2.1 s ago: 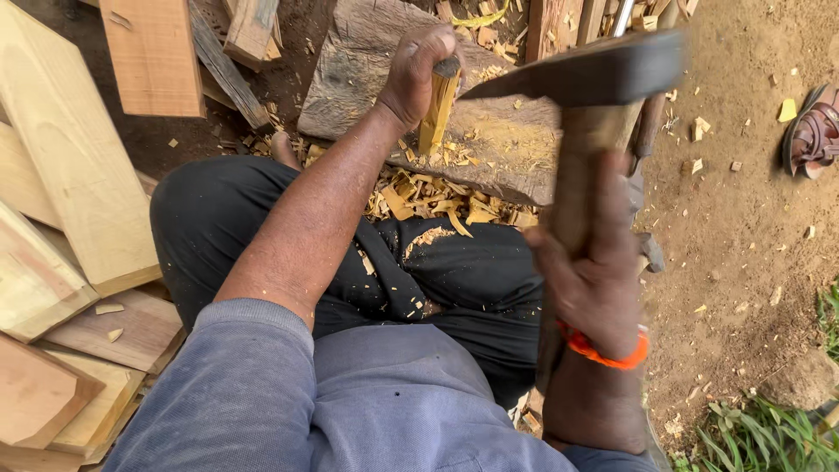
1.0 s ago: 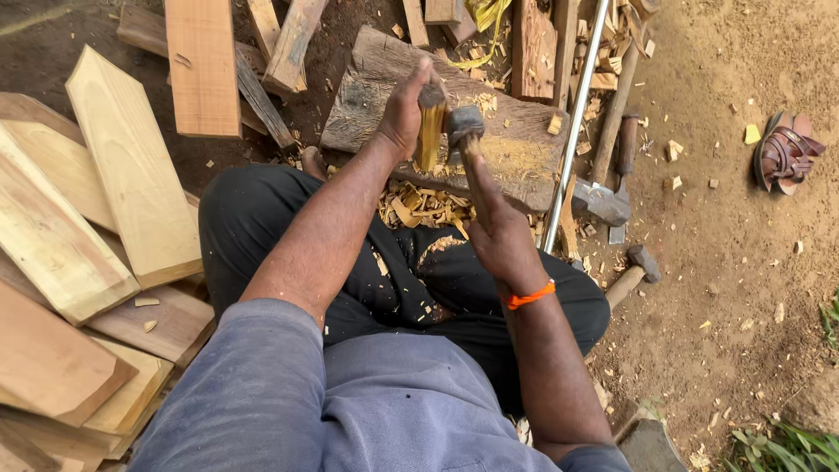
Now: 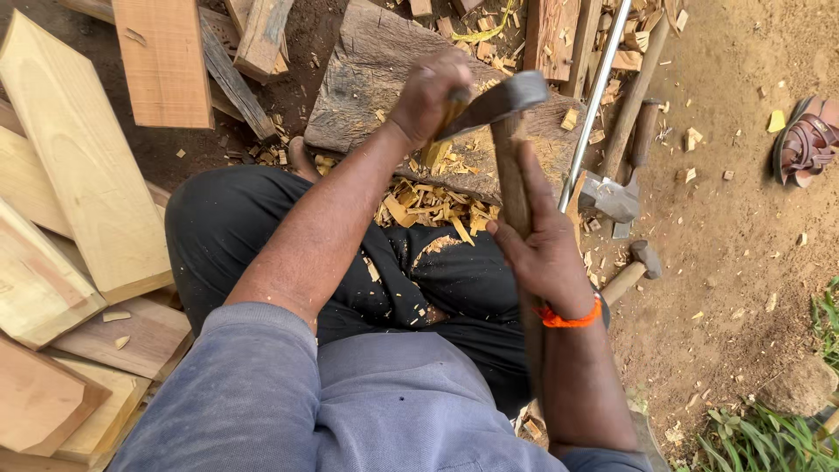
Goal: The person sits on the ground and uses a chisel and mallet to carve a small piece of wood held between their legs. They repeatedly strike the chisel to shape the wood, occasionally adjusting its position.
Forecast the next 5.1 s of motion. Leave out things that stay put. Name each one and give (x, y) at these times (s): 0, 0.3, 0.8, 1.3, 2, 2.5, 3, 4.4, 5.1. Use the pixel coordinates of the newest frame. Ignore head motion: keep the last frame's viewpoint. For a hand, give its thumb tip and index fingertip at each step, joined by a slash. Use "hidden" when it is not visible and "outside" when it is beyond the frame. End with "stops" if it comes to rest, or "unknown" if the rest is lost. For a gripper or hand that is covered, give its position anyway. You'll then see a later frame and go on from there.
adze with wooden handle: (509, 144) (515, 147) (558, 137) (543, 144) (556, 176) (554, 154) (598, 189) (566, 180) (522, 173)
small yellow wooden peg: (439, 134) (459, 127) (422, 146) (489, 149) (451, 136) (456, 142) (460, 143) (453, 130) (449, 138)
left hand: (469, 76)/(458, 94) (487, 92)/(476, 109) (428, 80)/(430, 94) (501, 55)/(498, 84) (470, 60)/(471, 78) (491, 86)/(473, 98) (491, 88)/(471, 98) (471, 70)/(461, 85) (470, 72)/(474, 88)
right hand: (507, 230)/(553, 148) (499, 242)/(541, 164) (525, 201)/(571, 126) (493, 195)/(554, 120) (531, 234)/(570, 162) (520, 242)/(577, 162) (528, 261)/(583, 183) (524, 259)/(569, 189) (511, 247)/(543, 173)

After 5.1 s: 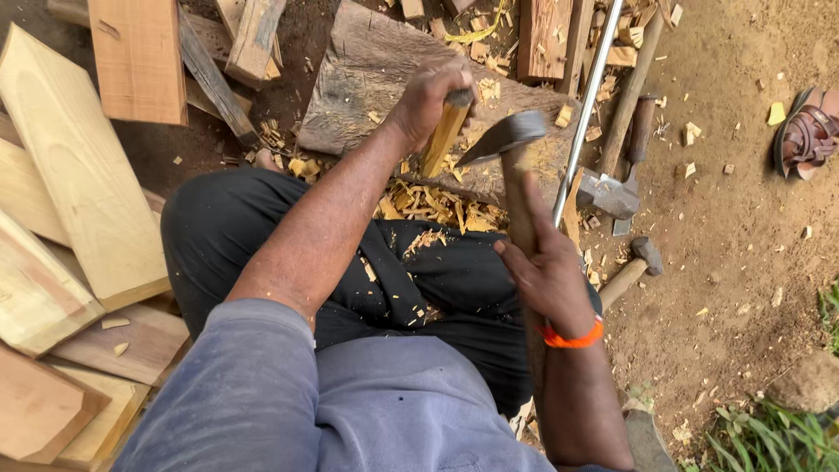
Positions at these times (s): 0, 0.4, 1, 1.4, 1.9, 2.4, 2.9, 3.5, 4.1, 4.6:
adze with wooden handle: (516, 170) (510, 154) (532, 156) (517, 166) (601, 183) (585, 177) (509, 164) (560, 152) (510, 182) (526, 186)
left hand: (466, 69)/(470, 86) (464, 75)/(463, 95) (467, 80)/(467, 97) (475, 84)/(471, 104) (473, 84)/(473, 96) (470, 74)/(472, 86) (461, 59)/(465, 75) (461, 71)/(450, 84) (451, 72)/(458, 78) (454, 59)/(460, 74)
right hand: (506, 245)/(537, 171) (507, 232)/(557, 145) (508, 237)/(551, 163) (501, 240)/(531, 158) (538, 256)/(617, 184) (527, 256)/(591, 181) (496, 239)/(533, 163) (519, 254)/(575, 177) (490, 257)/(512, 183) (508, 250)/(538, 174)

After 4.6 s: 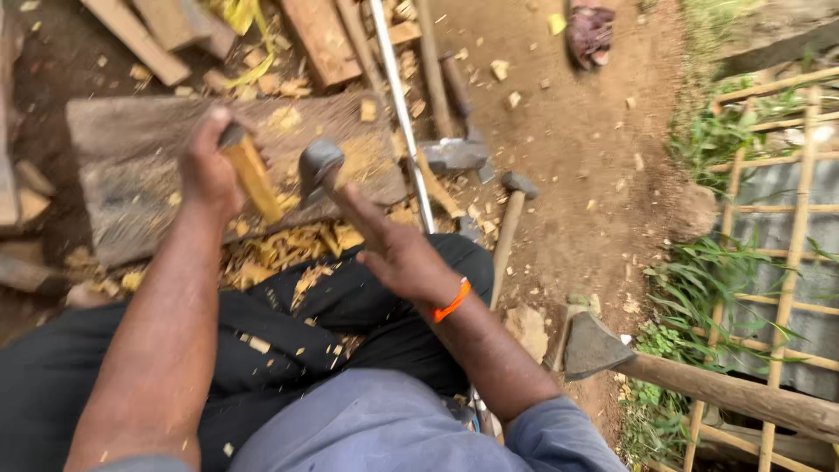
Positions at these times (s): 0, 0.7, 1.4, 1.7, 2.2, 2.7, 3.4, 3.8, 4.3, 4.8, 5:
adze with wooden handle: (346, 197) (306, 178) (359, 165) (317, 178) (331, 202) (389, 147) (313, 166) (349, 148) (310, 166) (305, 187) (321, 202)
small yellow wooden peg: (252, 176) (256, 182) (258, 181) (254, 176) (255, 177) (267, 193) (263, 193) (262, 191) (263, 193) (260, 189) (264, 172)
left hand: (221, 114)/(239, 124) (235, 125)/(246, 137) (232, 130)/(243, 138) (233, 125)/(247, 134) (228, 117)/(247, 133) (262, 141)/(264, 151) (266, 137)/(263, 146) (259, 135)/(261, 145) (256, 133)/(254, 143) (255, 131)/(256, 141) (234, 114)/(250, 132)
right hand: (366, 258)/(347, 182) (336, 254)/(314, 183) (357, 257)/(355, 171) (346, 260)/(331, 183) (352, 261)/(335, 192) (388, 240)/(407, 147) (343, 242)/(334, 149) (359, 244)/(344, 165) (348, 243)/(351, 147) (340, 254)/(316, 175) (345, 263)/(321, 193)

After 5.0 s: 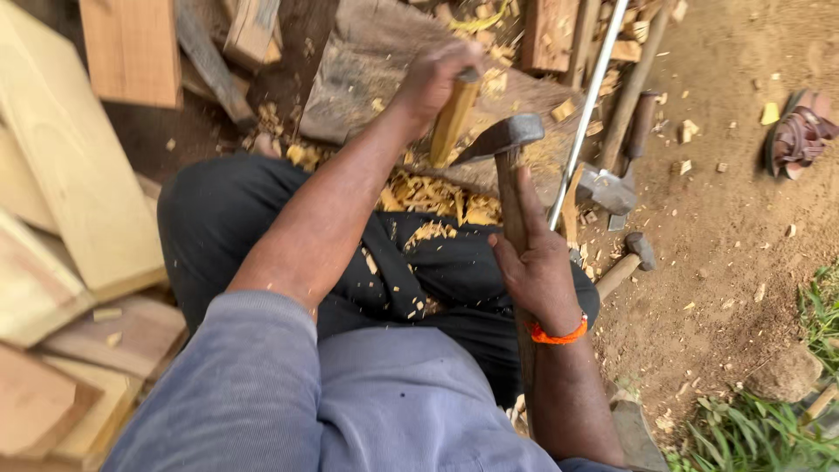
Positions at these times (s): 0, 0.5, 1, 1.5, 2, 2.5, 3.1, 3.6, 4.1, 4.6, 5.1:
adze with wooden handle: (509, 176) (662, 155) (692, 143) (626, 138) (582, 144) (505, 152) (486, 165) (489, 174) (502, 166) (507, 177) (622, 146)
small yellow wooden peg: (452, 119) (445, 130) (447, 132) (447, 135) (443, 140) (438, 141) (447, 126) (450, 124) (441, 123) (438, 121) (445, 138)
left hand: (462, 55)/(462, 77) (471, 81)/(465, 87) (474, 87)/(467, 91) (475, 89)/(468, 95) (473, 89)/(467, 94) (470, 86)/(460, 91) (465, 79)/(457, 85) (465, 74)/(463, 80) (456, 70)/(451, 78) (450, 45)/(464, 80) (472, 90)/(472, 98)
right hand: (490, 241)/(521, 168) (560, 236)/(675, 148) (567, 227)/(652, 150) (560, 232)/(656, 164) (521, 230)/(586, 147) (492, 233)/(531, 149) (478, 243)/(501, 168) (480, 245)/(507, 170) (488, 247)/(515, 174) (494, 243)/(523, 172) (545, 231)/(620, 158)

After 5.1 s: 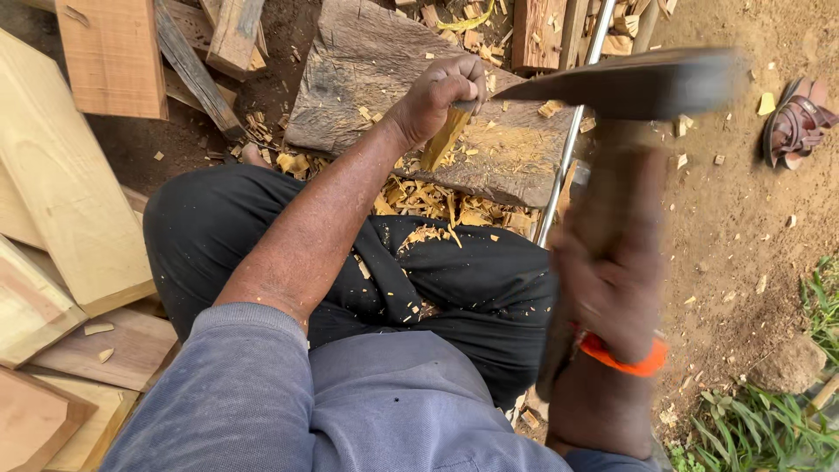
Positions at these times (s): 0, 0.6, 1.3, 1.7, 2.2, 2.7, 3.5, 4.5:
adze with wooden handle: (621, 147) (520, 150) (706, 160) (543, 145) (551, 145) (568, 148) (472, 181) (635, 158)
left hand: (471, 90)/(472, 98) (476, 94)/(470, 99) (467, 84)/(467, 90) (467, 78)/(466, 85) (466, 78)/(466, 85) (465, 75)/(467, 85) (461, 68)/(465, 78) (470, 74)/(465, 91)
right hand: (544, 232)/(620, 159) (530, 230)/(562, 155) (578, 243)/(649, 181) (518, 236)/(578, 159) (517, 238)/(573, 164) (522, 248)/(590, 177) (467, 245)/(489, 170) (559, 243)/(659, 157)

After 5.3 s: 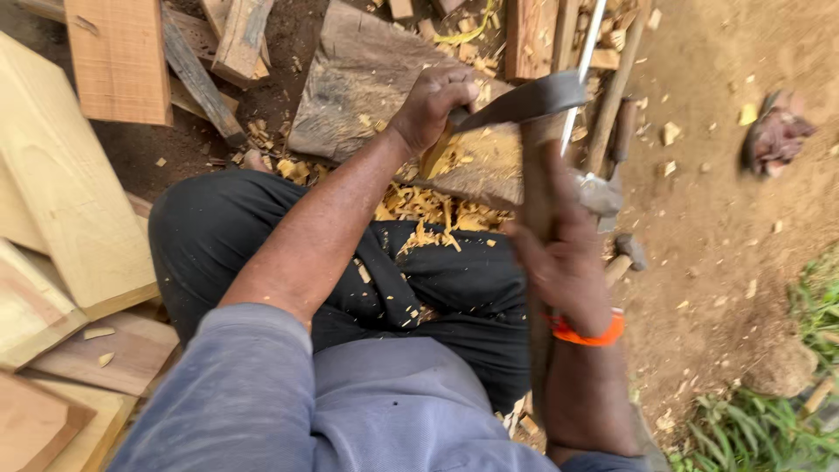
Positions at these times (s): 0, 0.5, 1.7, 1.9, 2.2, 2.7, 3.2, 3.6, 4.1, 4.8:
adze with wooden handle: (541, 144) (529, 145) (517, 177) (532, 187) (535, 185) (536, 184) (532, 190) (525, 187) (516, 183) (601, 170)
small yellow wooden peg: (439, 144) (437, 142) (433, 124) (436, 143) (472, 3) (439, 126) (436, 136) (437, 145) stops
left hand: (469, 88)/(459, 106) (463, 86)/(453, 103) (476, 87)/(456, 62) (464, 125)/(460, 74) (468, 54)/outside (449, 71)/(465, 86) (463, 92)/(457, 90) (474, 106)/(457, 102) (470, 93)/(461, 110) (469, 102)/(454, 115)
right hand: (521, 232)/(564, 164) (502, 227)/(549, 146) (496, 240)/(535, 176) (502, 240)/(547, 179) (503, 234)/(554, 174) (507, 240)/(554, 179) (507, 243)/(550, 180) (500, 240)/(542, 176) (513, 243)/(553, 173) (527, 239)/(586, 163)

